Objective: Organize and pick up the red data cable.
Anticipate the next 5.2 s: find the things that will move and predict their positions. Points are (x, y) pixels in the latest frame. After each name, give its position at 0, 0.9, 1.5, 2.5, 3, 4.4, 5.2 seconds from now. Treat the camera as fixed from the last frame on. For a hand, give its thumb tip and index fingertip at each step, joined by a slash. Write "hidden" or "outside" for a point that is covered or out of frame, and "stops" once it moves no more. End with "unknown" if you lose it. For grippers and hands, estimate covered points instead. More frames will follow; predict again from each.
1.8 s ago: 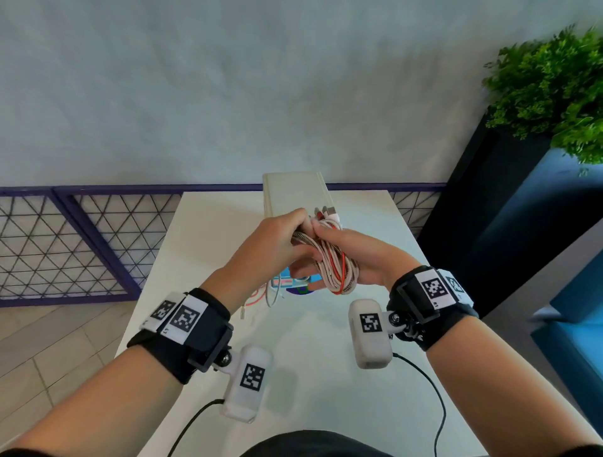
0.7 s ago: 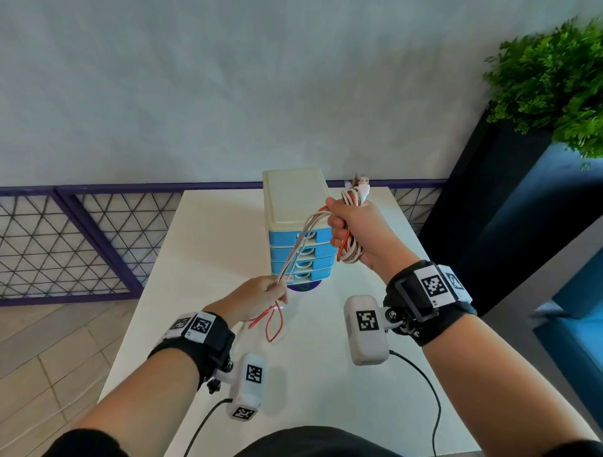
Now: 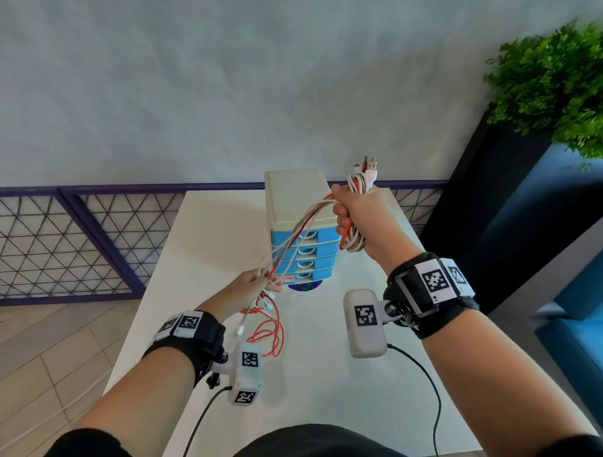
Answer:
bundle of red and white data cables: (355, 211) (356, 217) (360, 225) (338, 237) (341, 234) (401, 180) (357, 200)
left hand: (267, 278)/(280, 283) (269, 299)/(277, 271) (292, 222)/(295, 262) (325, 265)/(325, 263) (339, 264)/(328, 294) (241, 336)/(236, 341) (347, 253)/(337, 272)
right hand: (333, 187)/(341, 196) (329, 197)/(339, 205) (328, 208)/(338, 215) (312, 220)/(315, 229) (327, 201)/(320, 208) (392, 136)/(396, 159) (339, 166)/(350, 190)

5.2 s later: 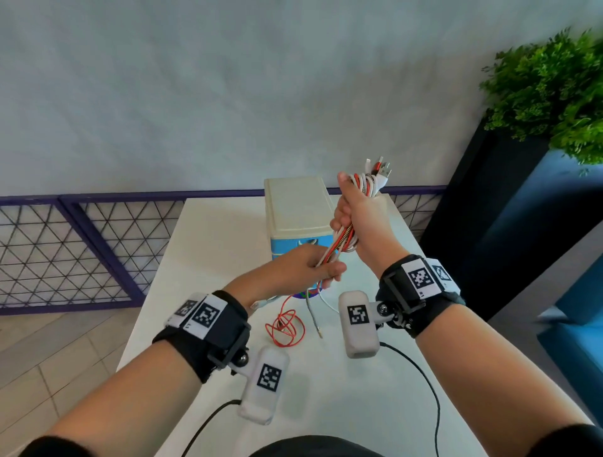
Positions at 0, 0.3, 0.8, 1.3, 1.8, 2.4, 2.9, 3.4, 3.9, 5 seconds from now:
bundle of red and white data cables: (356, 209) (373, 214) (365, 234) (337, 264) (349, 268) (339, 256) (333, 252) (335, 250) (371, 230) (367, 251)
left hand: (347, 262)/(337, 281) (334, 266)/(325, 289) (312, 264)/(303, 278) (315, 253)/(310, 250) (283, 208)/(295, 245) (297, 232)/(299, 246) (330, 244)/(324, 245) (334, 253)/(335, 248) (307, 279)/(307, 299) (279, 253)/(285, 268)
right hand: (338, 175)/(349, 198) (360, 176)/(367, 198) (337, 205)/(351, 216) (310, 238)/(297, 256) (315, 250)/(312, 255) (323, 222)/(324, 240) (321, 211)/(311, 233) (314, 232)/(313, 237) (355, 209)/(357, 214) (345, 246)/(346, 243)

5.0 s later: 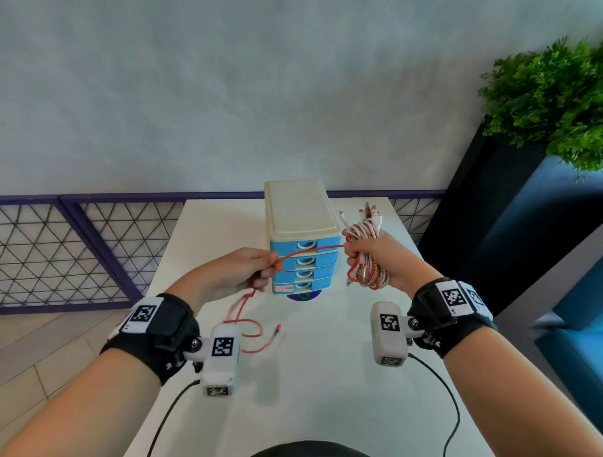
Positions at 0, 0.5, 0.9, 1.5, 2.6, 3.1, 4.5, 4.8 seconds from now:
bundle of red and white data cables: (366, 254) (340, 250) (347, 242) (373, 203) (322, 256) (334, 255) (349, 252) (338, 258)
left hand: (278, 255)/(284, 270) (332, 248)/(329, 258) (320, 253)/(314, 272) (265, 323)/(262, 335) (296, 258)/(293, 268) (272, 252)/(274, 271) (279, 288)/(290, 286) (316, 262)/(318, 263)
right hand: (344, 249)/(344, 246) (333, 213)/(320, 237) (332, 232)/(337, 230) (361, 194)/(372, 187) (307, 250)/(313, 241) (326, 252)/(327, 244) (335, 242)/(340, 238) (316, 247)/(319, 245)

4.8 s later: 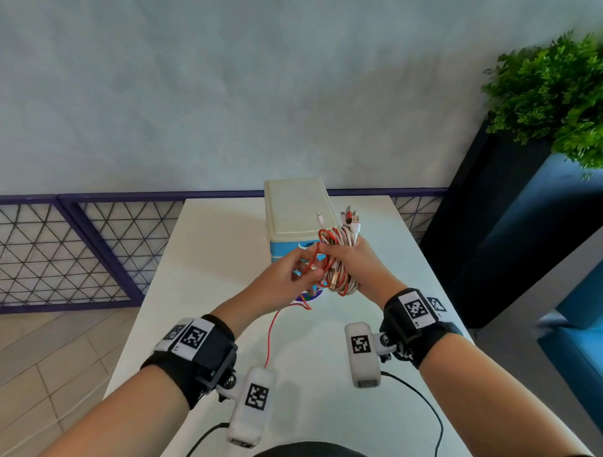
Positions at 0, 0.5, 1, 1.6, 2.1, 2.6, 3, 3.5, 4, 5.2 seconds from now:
bundle of red and white data cables: (339, 259) (347, 252) (365, 237) (340, 271) (355, 257) (332, 266) (355, 245) (339, 271) (361, 265) (363, 250)
left hand: (317, 263)/(319, 265) (288, 251)/(290, 243) (319, 307)/(323, 323) (317, 245)/(313, 252) (306, 251)/(309, 264) (335, 267)/(328, 282) (319, 297)/(325, 318) (323, 269)/(316, 266) (290, 247)/(287, 263) (299, 283)/(298, 292)
right hand: (317, 249)/(320, 246) (331, 238)/(329, 242) (352, 214)/(353, 220) (318, 255)/(306, 260) (337, 233)/(339, 242) (303, 256)/(307, 256) (340, 232)/(340, 236) (320, 265)/(314, 265) (341, 258)/(342, 257) (344, 238)/(340, 240)

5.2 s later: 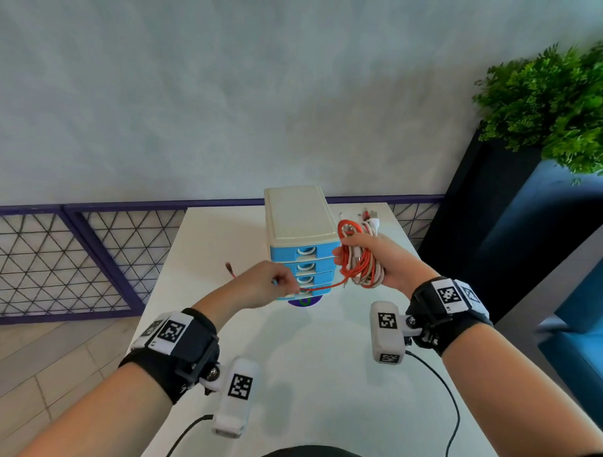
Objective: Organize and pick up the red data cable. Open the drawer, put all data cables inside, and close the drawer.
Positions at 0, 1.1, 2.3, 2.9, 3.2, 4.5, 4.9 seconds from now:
bundle of red and white data cables: (360, 253) (330, 273) (297, 280) (304, 282) (296, 264) (303, 263) (298, 258)
blue plastic drawer: (305, 253) (305, 253) (305, 253) (305, 253) (305, 253) (303, 285) (306, 287)
left hand: (298, 286)/(298, 295) (318, 260)/(320, 261) (295, 275)/(297, 271) (314, 269)/(309, 252) (283, 243)/(299, 228) (302, 254)/(298, 237) (294, 250)/(297, 243)
right hand: (342, 241)/(338, 244) (313, 249)/(300, 256) (288, 311)/(307, 244) (320, 280)/(314, 267) (316, 269)/(310, 257) (321, 275)/(324, 272) (308, 281)/(316, 275)

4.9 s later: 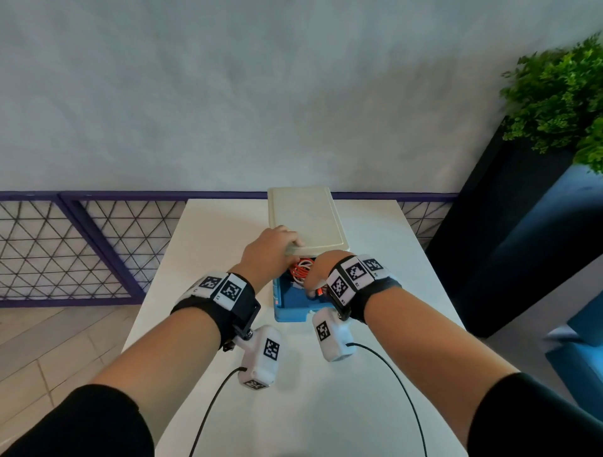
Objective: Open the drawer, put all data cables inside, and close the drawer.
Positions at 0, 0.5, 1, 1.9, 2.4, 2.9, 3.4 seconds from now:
blue plastic drawer: (303, 300) (303, 300) (303, 300) (303, 300) (303, 300) (315, 297) (309, 278)
left hand: (297, 256)/(301, 248) (298, 265)/(301, 244) (300, 303)/(301, 243) (283, 294)/(301, 243) (299, 328)/(301, 244) (302, 311)/(300, 247) (300, 284)/(296, 250)
right hand: (312, 291)/(321, 285) (293, 281)/(307, 275) (309, 285)/(327, 262) (289, 288)/(281, 279) (312, 294)/(301, 289) (325, 248)/(319, 246) (307, 261)/(316, 243)

